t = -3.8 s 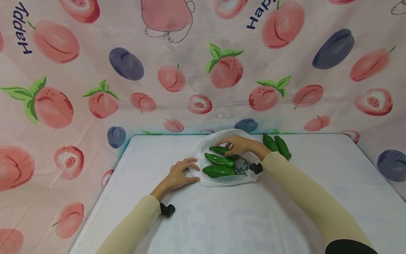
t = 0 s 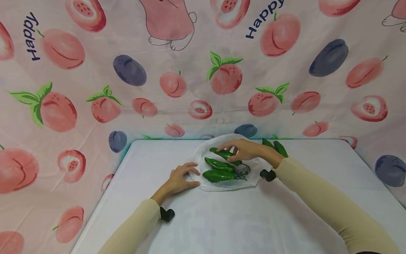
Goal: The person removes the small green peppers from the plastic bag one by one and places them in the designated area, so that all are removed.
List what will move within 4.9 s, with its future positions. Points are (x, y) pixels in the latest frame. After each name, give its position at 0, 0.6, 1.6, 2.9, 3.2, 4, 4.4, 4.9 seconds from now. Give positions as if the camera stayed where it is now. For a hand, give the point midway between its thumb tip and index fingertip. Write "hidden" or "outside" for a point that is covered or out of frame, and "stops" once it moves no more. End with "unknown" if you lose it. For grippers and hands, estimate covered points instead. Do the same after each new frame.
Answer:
green pepper: (226, 155) (233, 153) (259, 148) (294, 149) (297, 149) (298, 148) (296, 149) (293, 151)
right hand: (223, 156) (231, 153) (255, 148) (292, 147) (295, 146) (295, 144) (292, 145) (290, 148)

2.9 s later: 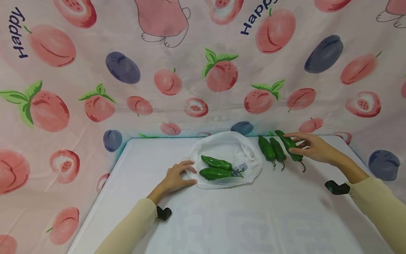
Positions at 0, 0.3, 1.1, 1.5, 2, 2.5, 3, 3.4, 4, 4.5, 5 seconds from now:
green pepper: (290, 146) (293, 145) (294, 145) (291, 145) (288, 149) (285, 150) stops

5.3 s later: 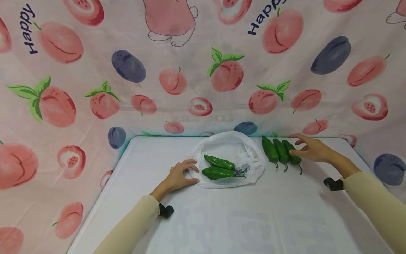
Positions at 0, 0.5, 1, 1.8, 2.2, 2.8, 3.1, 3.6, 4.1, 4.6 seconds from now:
right hand: (289, 145) (284, 143) (275, 140) (256, 139) (247, 141) (233, 145) (228, 147) (219, 153) (218, 158) (218, 159)

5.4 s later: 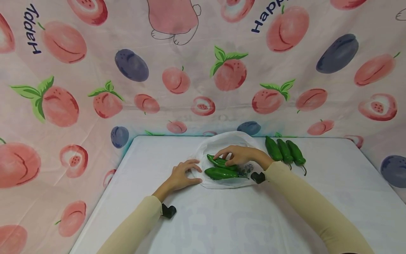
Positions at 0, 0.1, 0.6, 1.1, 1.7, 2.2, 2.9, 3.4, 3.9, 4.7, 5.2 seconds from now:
green pepper: (222, 163) (222, 163) (223, 162) (224, 158) (226, 157) (237, 154) (259, 151) (277, 150) (292, 148) (298, 158) (306, 171)
right hand: (220, 162) (220, 162) (221, 161) (222, 157) (224, 156) (235, 153) (257, 149) (274, 147) (289, 145) (295, 153) (303, 164)

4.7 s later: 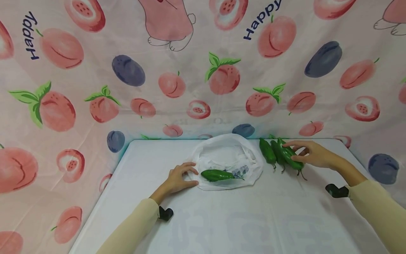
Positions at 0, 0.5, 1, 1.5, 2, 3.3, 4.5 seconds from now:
green pepper: (291, 157) (298, 169) (302, 180) (302, 182) (301, 182) (303, 182) (302, 178)
right hand: (288, 152) (295, 164) (299, 174) (300, 177) (299, 178) (301, 176) (273, 155)

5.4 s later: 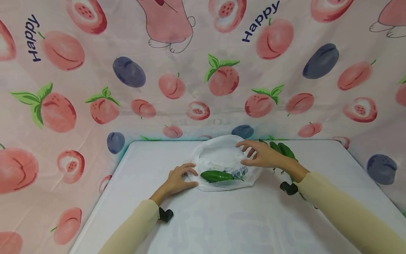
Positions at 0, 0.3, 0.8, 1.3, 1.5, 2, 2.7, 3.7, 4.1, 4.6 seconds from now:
green pepper: (216, 176) (216, 176) (216, 176) (216, 176) (216, 176) (215, 176) (216, 176) (215, 165) (224, 163) (237, 165)
right hand: (239, 155) (229, 158) (219, 162) (214, 170) (214, 172) (215, 176) (215, 176) (214, 164) (223, 162) (236, 163)

